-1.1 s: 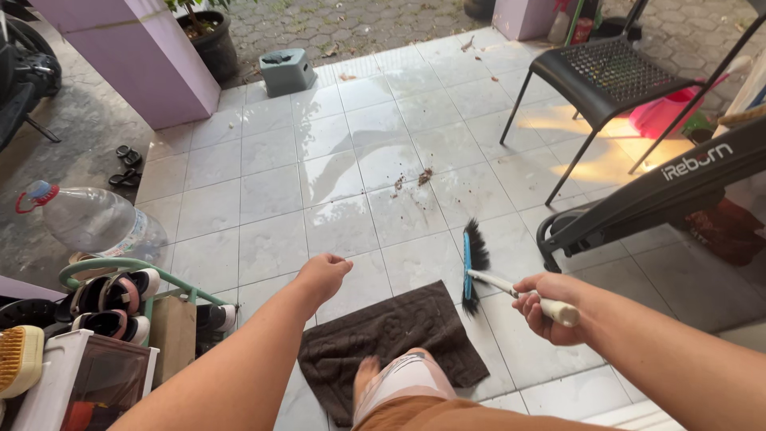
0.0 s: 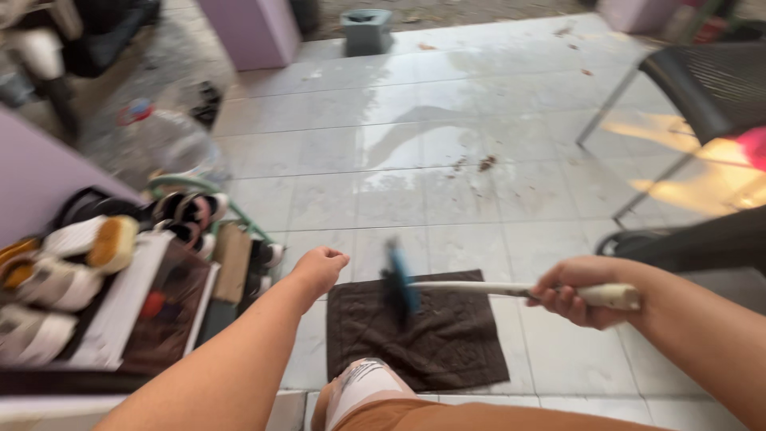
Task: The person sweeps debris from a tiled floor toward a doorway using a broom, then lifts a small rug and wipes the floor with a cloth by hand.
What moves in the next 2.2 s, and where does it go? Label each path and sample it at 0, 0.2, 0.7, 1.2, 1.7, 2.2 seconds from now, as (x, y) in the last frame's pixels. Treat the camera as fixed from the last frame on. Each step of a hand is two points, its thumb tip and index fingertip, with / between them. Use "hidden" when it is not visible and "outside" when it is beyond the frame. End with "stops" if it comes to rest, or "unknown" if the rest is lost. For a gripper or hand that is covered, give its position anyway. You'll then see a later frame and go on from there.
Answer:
broom with white handle and blue head: (485, 289) (499, 274) (386, 295) (441, 245) (401, 267) (364, 222)
left hand: (348, 257)/(345, 260) (325, 271)/(322, 273) (312, 283)/(311, 283) (294, 277)/(292, 277) (280, 286)/(280, 289) (270, 318)/(270, 323)
right hand: (537, 289)/(534, 300) (538, 293)/(542, 297) (439, 313)/(431, 324) (464, 276)/(469, 284) (450, 247)/(445, 263) (405, 224)/(399, 237)

